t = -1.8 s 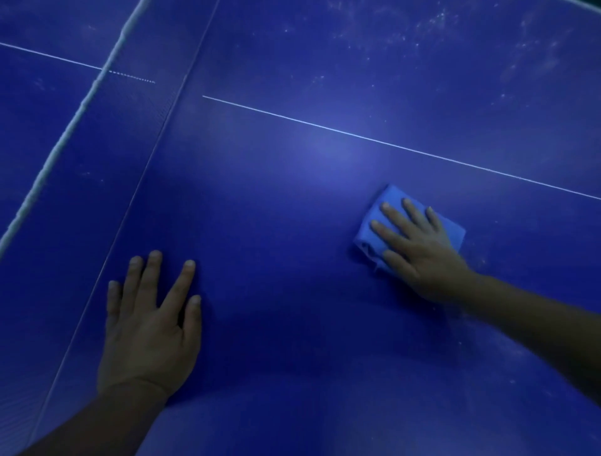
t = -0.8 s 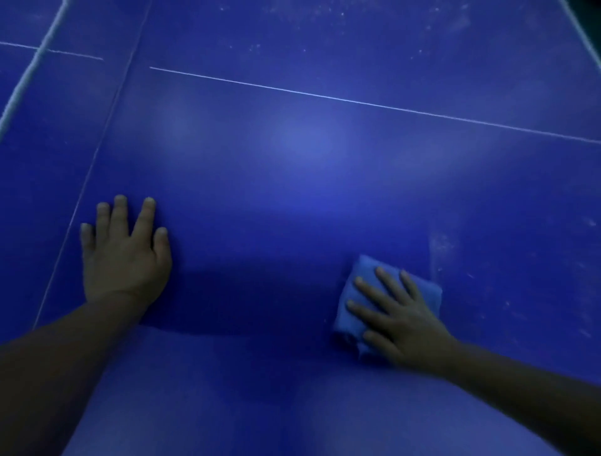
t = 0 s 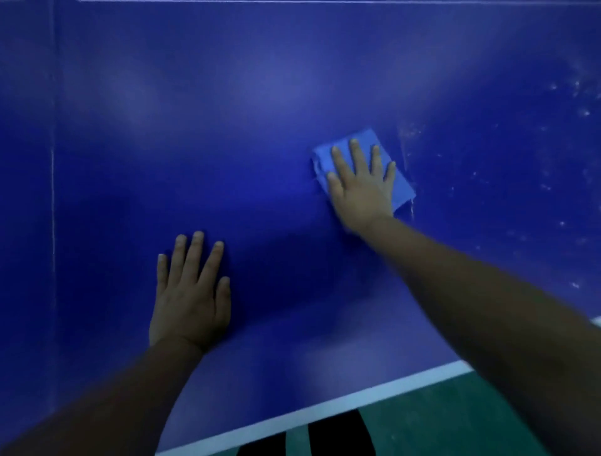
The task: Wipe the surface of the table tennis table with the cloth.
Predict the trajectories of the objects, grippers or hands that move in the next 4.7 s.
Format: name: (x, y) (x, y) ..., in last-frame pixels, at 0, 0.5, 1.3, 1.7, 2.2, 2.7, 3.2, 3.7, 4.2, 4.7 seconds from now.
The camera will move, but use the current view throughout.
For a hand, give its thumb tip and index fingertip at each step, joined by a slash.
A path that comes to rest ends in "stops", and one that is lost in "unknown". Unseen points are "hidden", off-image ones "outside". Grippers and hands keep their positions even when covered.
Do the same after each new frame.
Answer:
blue folded cloth: (362, 179) (424, 302) (466, 354) (340, 277) (343, 281) (440, 304) (302, 202) (388, 291) (463, 337) (441, 322)
left hand: (223, 278)/(214, 245) (224, 278)/(214, 242) (225, 278)/(213, 242) (224, 278)/(213, 243) (221, 277)/(207, 241) (222, 276)/(209, 246) (217, 275)/(207, 241) (212, 374)/(207, 333) (250, 382)/(243, 340) (251, 383)/(243, 340)
right hand: (330, 174)/(335, 147) (395, 282)/(412, 258) (440, 336)/(456, 311) (310, 281)/(315, 251) (307, 277)/(321, 248) (418, 281)/(437, 269) (264, 215)/(268, 182) (349, 290)/(356, 259) (428, 311)/(450, 290) (406, 301)/(426, 277)

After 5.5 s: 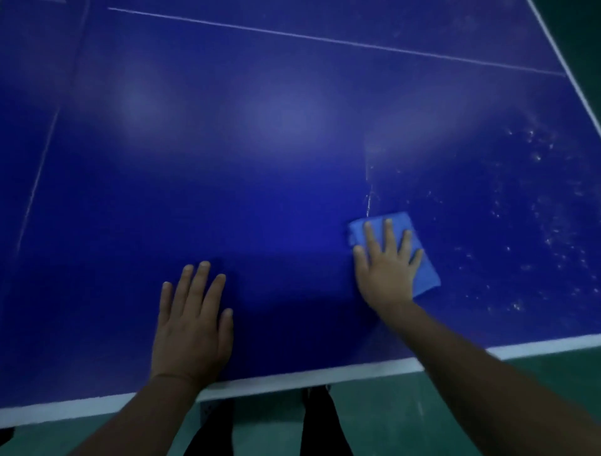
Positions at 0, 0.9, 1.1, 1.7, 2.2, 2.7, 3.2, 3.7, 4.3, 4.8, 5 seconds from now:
blue folded cloth: (393, 256) (454, 169) (434, 173) (441, 120) (406, 108) (440, 72) (436, 67) (429, 69) (432, 83) (408, 85) (348, 170)
left hand: (225, 308)/(216, 279) (279, 260)/(264, 237) (280, 258)/(264, 235) (298, 142)/(280, 123) (294, 148)/(281, 134) (295, 147)/(281, 131) (294, 147)/(281, 130) (294, 147)/(280, 132) (295, 144)/(280, 130) (296, 142)/(282, 126) (295, 144)/(275, 127)
right hand: (357, 248)/(367, 227) (428, 160)/(434, 145) (406, 165)/(411, 150) (416, 109)/(424, 100) (377, 105)/(380, 94) (420, 58)/(429, 52) (415, 52)/(424, 44) (407, 61)/(410, 49) (409, 79)/(409, 68) (382, 78)/(383, 64) (337, 178)/(322, 159)

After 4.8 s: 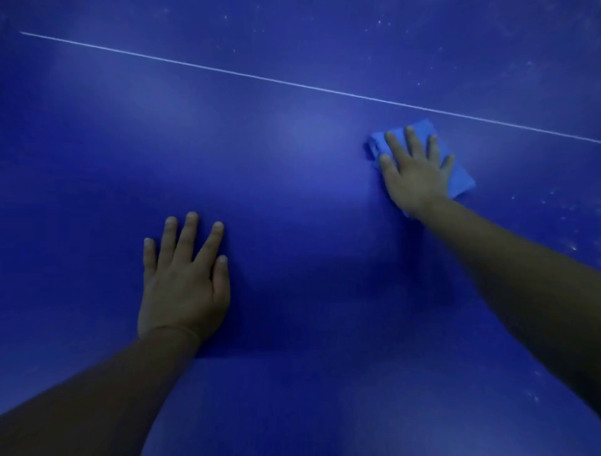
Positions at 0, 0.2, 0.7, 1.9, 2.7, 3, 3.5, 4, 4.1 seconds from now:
blue folded cloth: (420, 165) (305, 294) (419, 332) outside (291, 450) outside outside outside outside
left hand: (220, 257)/(213, 221) (217, 261)/(203, 221) (212, 294)/(199, 240) outside/(186, 441) outside outside outside outside outside
right hand: (382, 152)/(388, 130) (284, 307)/(269, 271) (377, 335)/(377, 295) outside outside/(243, 401) outside outside outside outside

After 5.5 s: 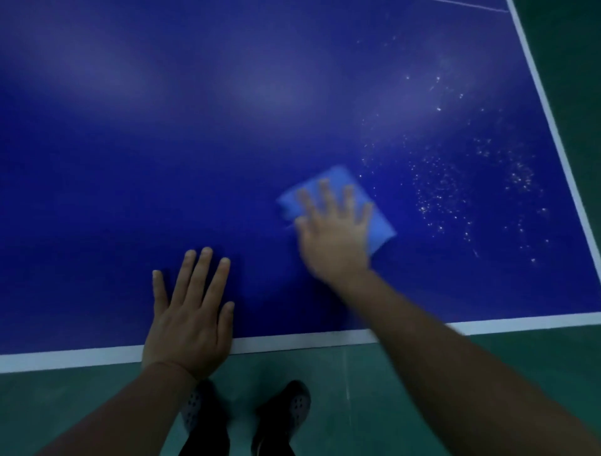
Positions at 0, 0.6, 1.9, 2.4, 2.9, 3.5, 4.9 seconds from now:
blue folded cloth: (336, 216) (457, 267) (350, 178) (351, 65) (364, 16) (436, 16) (402, 46)
left hand: (228, 299)/(220, 260) (231, 301)/(230, 264) (268, 160)/(261, 139) (288, 112)/(279, 94) (288, 106)/(278, 95) (289, 101)/(278, 95) (285, 106)/(275, 91)
right hand: (304, 220)/(308, 193) (426, 249)/(437, 228) (325, 203)/(312, 179) (333, 83)/(321, 67) (342, 18)/(339, 4) outside (384, 64)/(371, 52)

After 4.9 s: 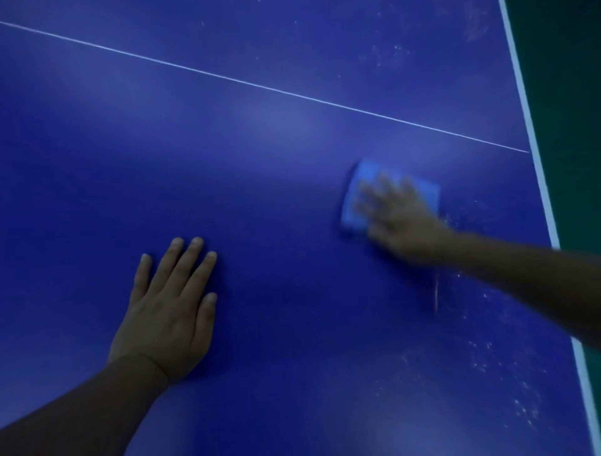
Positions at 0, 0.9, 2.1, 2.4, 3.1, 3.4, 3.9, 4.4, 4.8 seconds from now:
blue folded cloth: (390, 204) (383, 419) outside outside outside outside outside outside outside
left hand: (210, 292)/(207, 253) (213, 296)/(208, 253) outside outside outside outside outside outside outside
right hand: (364, 223)/(351, 197) outside/(329, 412) outside outside outside outside outside outside outside

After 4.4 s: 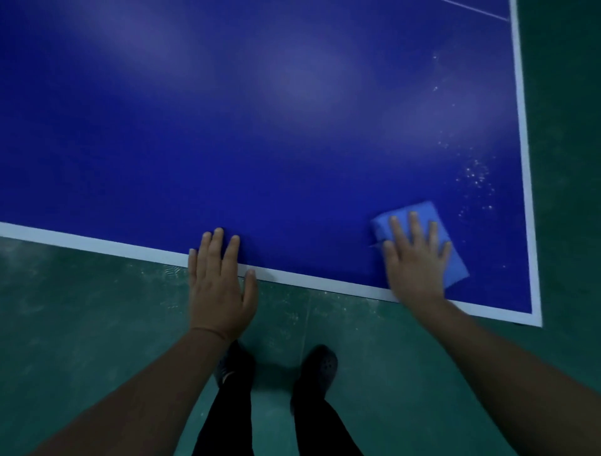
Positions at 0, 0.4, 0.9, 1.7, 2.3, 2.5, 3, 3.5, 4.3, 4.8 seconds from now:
blue folded cloth: (420, 249) (406, 249) (455, 267) (509, 280) (491, 271) (576, 242) (427, 230) (442, 255) (526, 220) (527, 257)
left hand: (249, 268)/(232, 238) (354, 266)/(344, 235) (379, 269)/(360, 235) (378, 268)/(357, 234) stops
right hand: (390, 241)/(396, 218) (377, 248)/(380, 224) (429, 277)/(424, 249) (479, 277)/(482, 257) (469, 273)/(465, 253) (574, 224)/(578, 219) (410, 239)/(404, 217) (427, 256)/(423, 236) (508, 209)/(511, 195) (508, 247)/(510, 234)

